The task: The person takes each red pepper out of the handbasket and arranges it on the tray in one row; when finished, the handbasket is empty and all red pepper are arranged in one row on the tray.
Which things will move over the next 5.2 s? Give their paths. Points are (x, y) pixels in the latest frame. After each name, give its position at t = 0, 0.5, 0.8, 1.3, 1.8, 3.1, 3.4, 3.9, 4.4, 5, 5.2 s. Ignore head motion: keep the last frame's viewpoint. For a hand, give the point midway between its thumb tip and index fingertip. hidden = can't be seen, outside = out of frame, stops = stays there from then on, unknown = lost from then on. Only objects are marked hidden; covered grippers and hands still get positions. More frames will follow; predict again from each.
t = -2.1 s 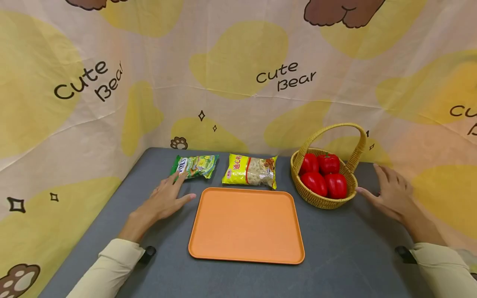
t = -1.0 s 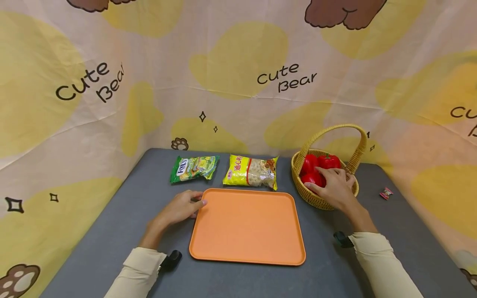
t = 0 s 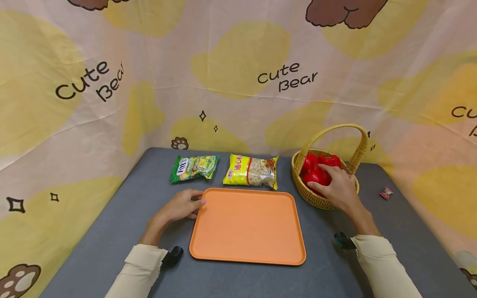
red bell pepper: (317, 178) (321, 177) (314, 177) (279, 185) (252, 190) (217, 194) stops
right hand: (312, 175) (322, 175) (316, 176) (281, 185) (254, 189) (217, 191) (215, 191) (217, 190) (239, 186) (278, 176) (291, 172)

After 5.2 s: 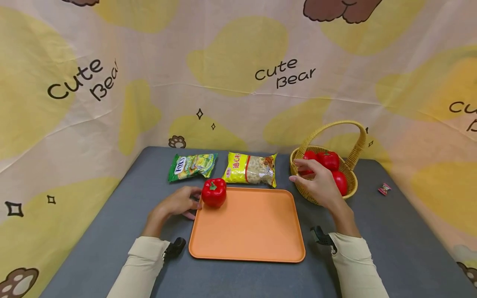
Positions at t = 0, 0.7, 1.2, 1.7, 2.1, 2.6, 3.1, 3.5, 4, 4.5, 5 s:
red bell pepper: (338, 183) (331, 182) (328, 184) (326, 183) (326, 183) (328, 179) (316, 170) (293, 174) (265, 183) (247, 190) (241, 192)
right hand: (290, 170) (320, 170) (321, 173) (320, 175) (322, 177) (325, 170) (319, 166) (296, 171) (267, 183) (249, 190) (243, 192)

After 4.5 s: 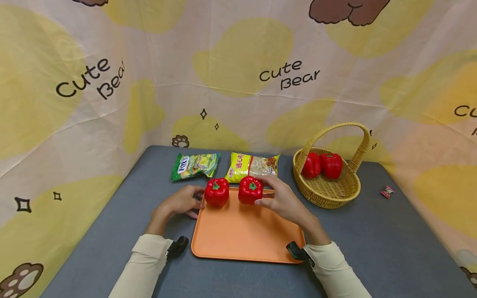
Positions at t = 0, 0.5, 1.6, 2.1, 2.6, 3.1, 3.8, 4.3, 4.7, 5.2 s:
right hand: (252, 190) (246, 192) (245, 192) (245, 191) (254, 188) (284, 179) (317, 155) (323, 151) (325, 154) (329, 158)

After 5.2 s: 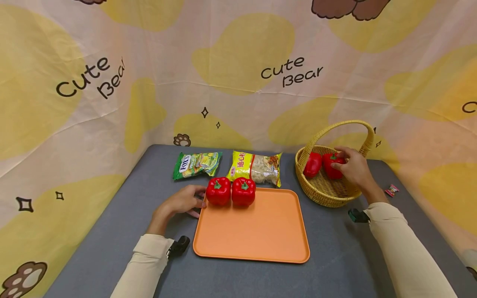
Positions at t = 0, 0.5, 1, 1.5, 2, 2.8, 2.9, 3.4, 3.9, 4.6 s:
red bell pepper: (334, 166) (335, 167) (333, 168) (337, 165) (337, 168) (306, 181) (300, 184) (282, 190) (271, 192) (268, 192)
right hand: (332, 156) (332, 162) (330, 164) (337, 159) (337, 163) (303, 181) (298, 184) (279, 190) (266, 192) (265, 191)

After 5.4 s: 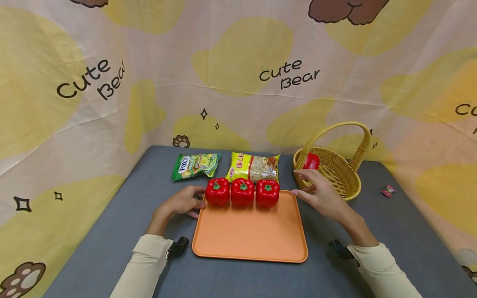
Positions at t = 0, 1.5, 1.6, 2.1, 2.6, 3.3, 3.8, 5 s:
red bell pepper: (311, 162) (310, 165) (310, 165) (310, 166) (310, 169) (316, 168) (323, 167) (294, 191)
right hand: (291, 183) (314, 152) (314, 152) (311, 157) (310, 160) (318, 161) (326, 159) (294, 190)

